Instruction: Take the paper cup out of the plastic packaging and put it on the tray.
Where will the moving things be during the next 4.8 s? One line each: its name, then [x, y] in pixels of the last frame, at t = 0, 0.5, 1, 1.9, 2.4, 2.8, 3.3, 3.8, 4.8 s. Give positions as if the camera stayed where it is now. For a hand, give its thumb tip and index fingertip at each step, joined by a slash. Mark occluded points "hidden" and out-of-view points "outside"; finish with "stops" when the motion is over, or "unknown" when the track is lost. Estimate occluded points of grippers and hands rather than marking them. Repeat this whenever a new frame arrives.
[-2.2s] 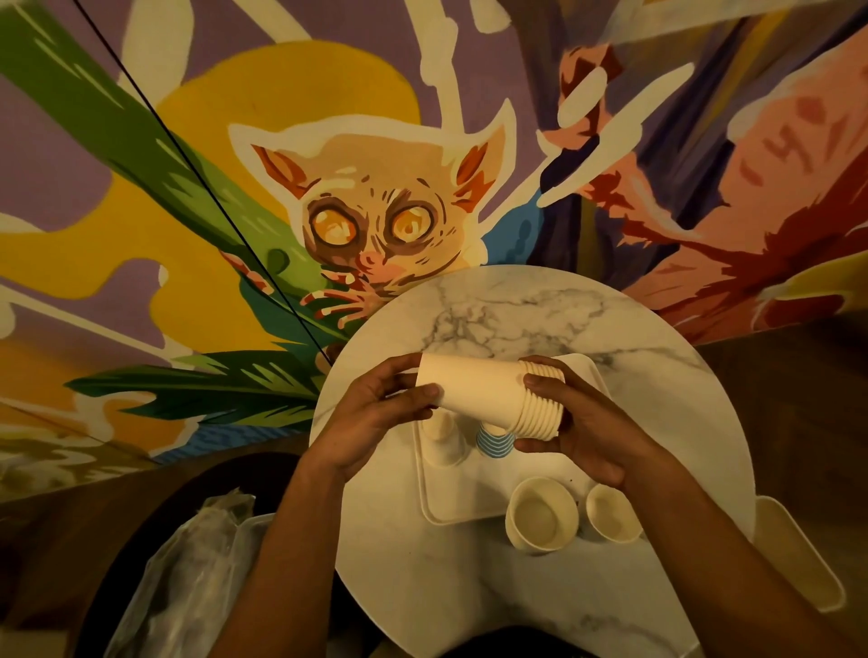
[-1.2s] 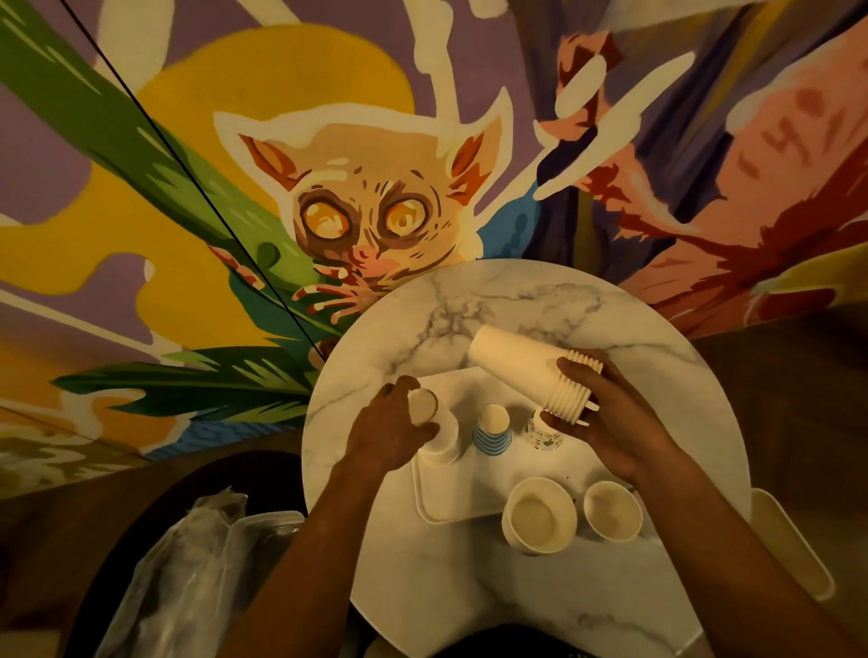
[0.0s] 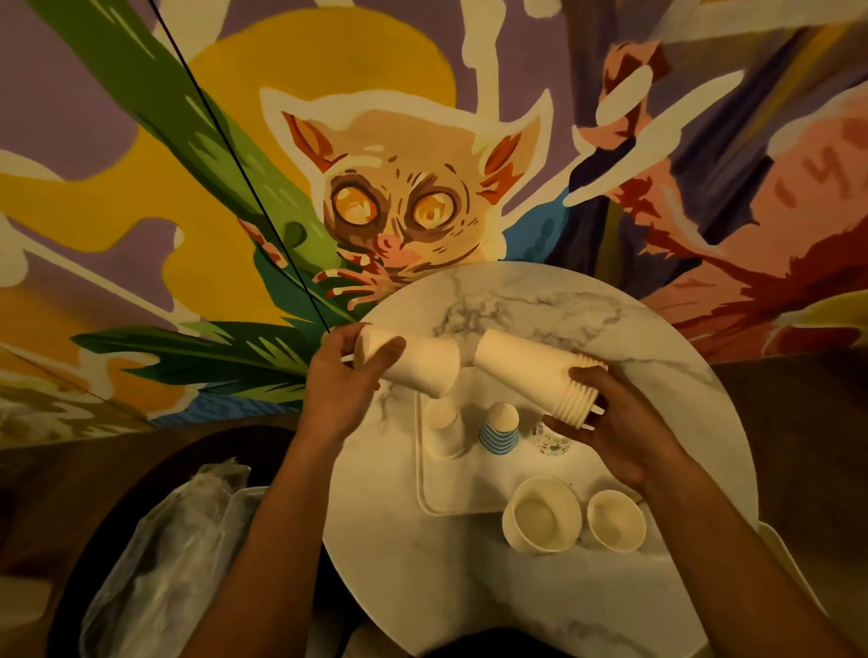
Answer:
stack of white paper cups: [538, 376] [551, 388] [538, 374] [564, 431] [541, 387] [528, 381] [498, 374] [502, 377] [505, 434]
white paper cup: [410, 361] [446, 410] [455, 436] hidden hidden hidden hidden hidden hidden
white paper cup: hidden hidden hidden [445, 412] [421, 402] [440, 408] [456, 439] stops
white paper cup: hidden hidden hidden hidden hidden hidden [477, 367] [473, 365] [470, 410]
left hand: [393, 340]/[368, 328] [467, 413]/[441, 368] [477, 401]/[450, 360] [464, 413]/[447, 400] [451, 422]/[403, 386] [468, 426]/[427, 384] [478, 381]/[453, 361] [497, 378]/[473, 359] [497, 403]/[455, 384]
right hand: [566, 376]/[566, 365] [583, 397]/[583, 389] [588, 384]/[571, 368] [594, 437]/[574, 395] [580, 397]/[573, 378] [562, 385]/[560, 369] [548, 363]/[523, 365] [551, 371]/[529, 362] [552, 441]/[535, 404]

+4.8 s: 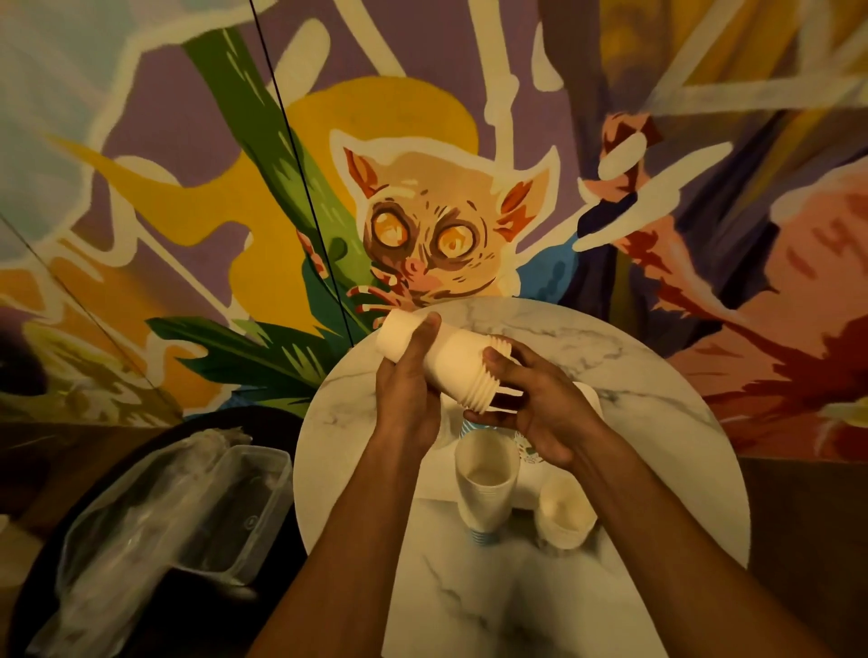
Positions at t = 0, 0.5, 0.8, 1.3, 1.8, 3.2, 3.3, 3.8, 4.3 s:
stack of white paper cups: [452, 361] [451, 366] [471, 369] [508, 346] [526, 350] [510, 355] [510, 354] [506, 353] [475, 360]
white paper cup: [431, 350] [431, 348] [415, 335] [380, 316] [412, 357] [420, 404] [420, 404] hidden hidden
white paper cup: hidden hidden hidden hidden hidden [393, 324] [398, 339] [420, 391] [418, 406]
left hand: [443, 323]/[422, 326] [446, 329]/[427, 332] [429, 311]/[410, 314] [386, 287]/[362, 289] [441, 354]/[400, 335] [382, 293]/[351, 297] [406, 315]/[372, 304] [450, 355]/[414, 333] [445, 338]/[454, 309]
right hand: [484, 357]/[482, 341] [483, 364]/[486, 345] [485, 367]/[491, 340] [532, 354]/[541, 337] [554, 361]/[563, 346] [539, 362]/[555, 343] [539, 360]/[556, 341] [540, 362]/[556, 341] [527, 362]/[525, 336]

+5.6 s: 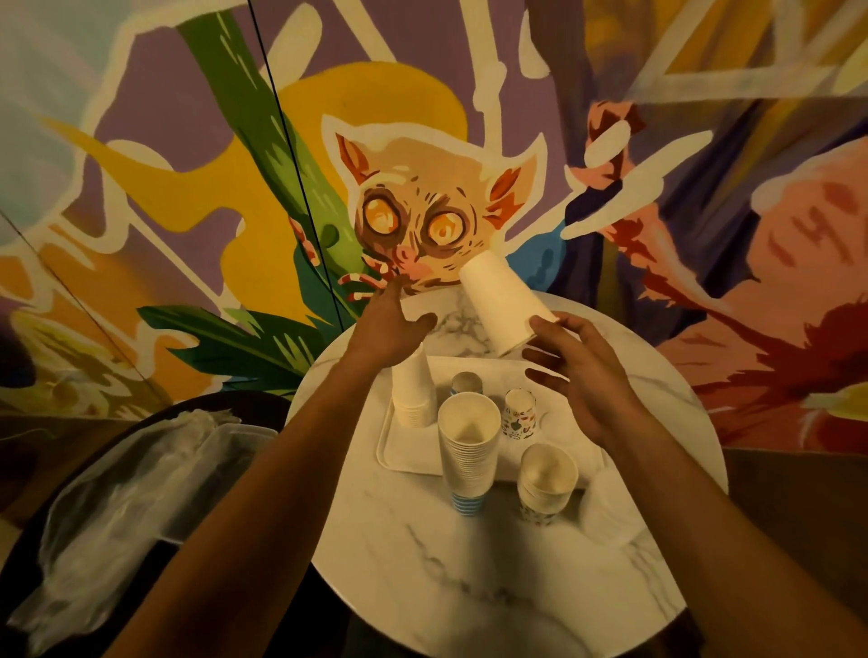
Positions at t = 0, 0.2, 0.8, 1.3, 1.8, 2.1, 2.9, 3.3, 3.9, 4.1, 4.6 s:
stack of white paper cups: [503, 303] [490, 307] [406, 305] [412, 355] [409, 362] stops
stack of blue zigzag paper cups: [468, 453] [468, 453] [468, 453] [468, 453] [468, 450] [472, 446] [464, 438] [478, 444] [523, 408] [545, 384] [613, 356]
blue zigzag paper cup: hidden hidden hidden hidden hidden hidden [400, 390] [460, 361] [500, 282] [446, 230] [468, 360]
left hand: [437, 313]/[406, 274] [451, 299]/[436, 276] [414, 300]/[380, 272] [433, 348]/[392, 317] [426, 459]/[426, 419] [487, 512]/[462, 461] [418, 398]/[402, 377] [466, 381]/[448, 336] [509, 303]/[475, 254] [444, 237]/[418, 216] [480, 378]/[449, 344]
right hand: [533, 320]/[546, 313] [520, 324]/[534, 312] [483, 354]/[500, 318] [492, 376]/[503, 341] [443, 454]/[468, 365] [449, 453]/[464, 388] [506, 484]/[504, 444] [474, 470]/[467, 432] [537, 383]/[523, 373] [574, 374]/[552, 368] [660, 348]/[605, 343]

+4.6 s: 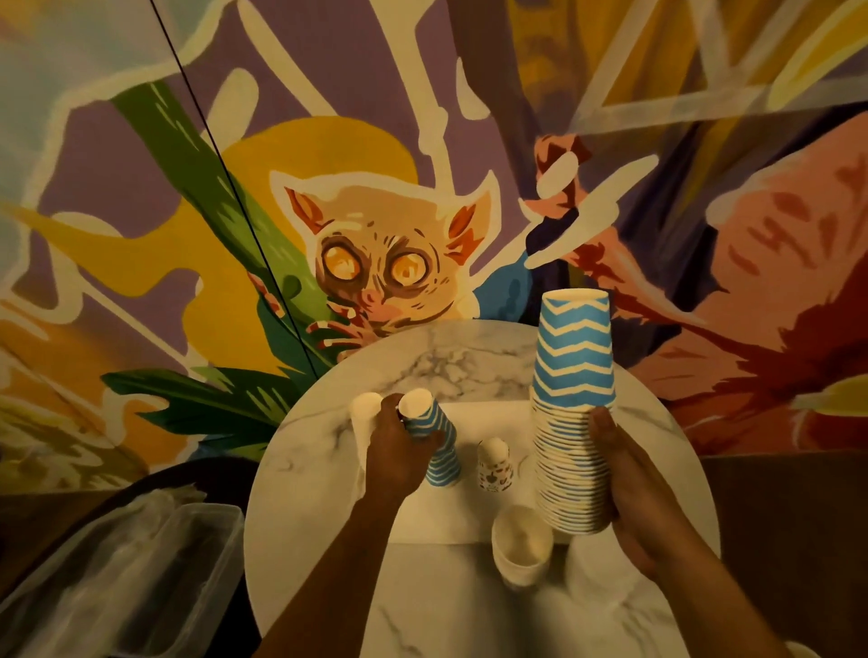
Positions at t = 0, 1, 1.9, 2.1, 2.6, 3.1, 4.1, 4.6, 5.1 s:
stack of blue zigzag paper cups: [572, 411] [526, 379] [530, 391] [543, 391] [553, 409] [534, 443] [574, 419] [570, 426] [538, 452]
blue zigzag paper cup: [427, 422] [445, 399] [445, 399] hidden hidden hidden hidden hidden hidden
blue zigzag paper cup: hidden hidden [420, 325] [434, 397] [437, 440] [469, 467] hidden hidden hidden
blue zigzag paper cup: hidden hidden hidden hidden hidden [503, 394] [437, 417] [439, 441] [443, 444]
left hand: [444, 437]/[409, 402] [474, 357]/[457, 341] [435, 330]/[405, 321] [451, 410]/[421, 389] [460, 452]/[415, 425] [489, 414]/[492, 383] [454, 426]/[424, 408] [458, 452]/[413, 425] [509, 399]/[507, 385]
right hand: [604, 426]/[561, 401] [539, 371]/[518, 381] [541, 387]/[532, 376] [555, 388]/[544, 379] [566, 405]/[553, 391] [547, 435]/[530, 420] [596, 404]/[554, 410] [566, 453]/[556, 425] [532, 480]/[535, 427]

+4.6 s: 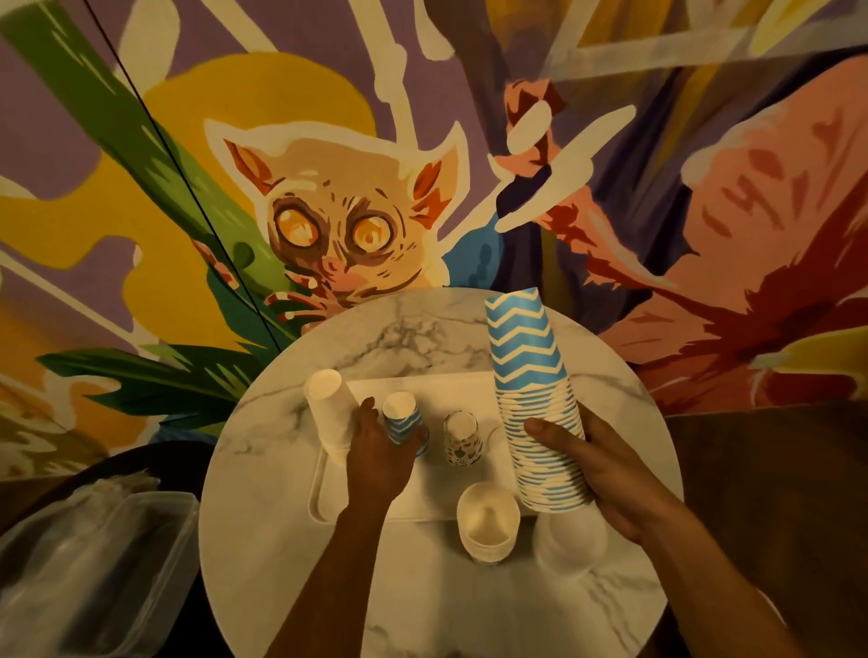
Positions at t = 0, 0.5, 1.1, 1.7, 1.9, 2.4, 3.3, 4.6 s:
stack of blue zigzag paper cups: [536, 402] [501, 431] [528, 423] [530, 417] [524, 418] [499, 434] [522, 423] [508, 437]
blue zigzag paper cup: hidden [473, 372] [375, 332] [404, 410] [409, 422] [414, 439] hidden hidden
blue zigzag paper cup: hidden hidden hidden hidden hidden [470, 385] [399, 390] [404, 427]
left hand: [422, 429]/[375, 402] [469, 376]/[469, 359] [391, 339]/[353, 319] [421, 404]/[381, 384] [417, 399]/[373, 374] [453, 369]/[453, 347] [412, 385]/[381, 367] [382, 307]/[381, 304]
right hand: [530, 432]/[521, 401] [494, 462]/[499, 404] [517, 456]/[528, 396] [522, 446]/[532, 388] [517, 448]/[525, 390] [492, 465]/[498, 406] [508, 446]/[521, 396] [494, 464]/[506, 407]

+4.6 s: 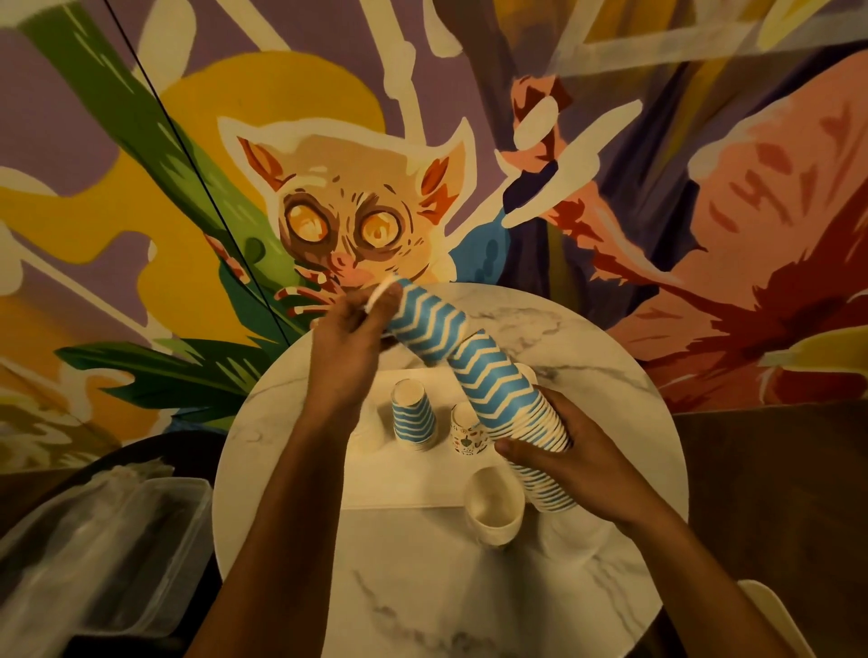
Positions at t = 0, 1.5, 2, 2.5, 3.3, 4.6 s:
blue zigzag paper cup: [418, 320] [414, 416] [414, 416] hidden hidden hidden
blue zigzag paper cup: hidden [479, 382] [387, 331] [414, 411] [414, 418] hidden
blue zigzag paper cup: hidden hidden hidden hidden [479, 390] [412, 407]
left hand: [392, 293]/[390, 291] [451, 349]/[448, 338] [380, 312]/[354, 300] [422, 367]/[384, 347] [441, 350]/[453, 346] [409, 340]/[393, 340]
right hand: [500, 445]/[512, 392] [488, 448]/[497, 402] [503, 437]/[518, 393] [501, 436]/[515, 392] [486, 453]/[501, 408] [498, 438]/[516, 402]

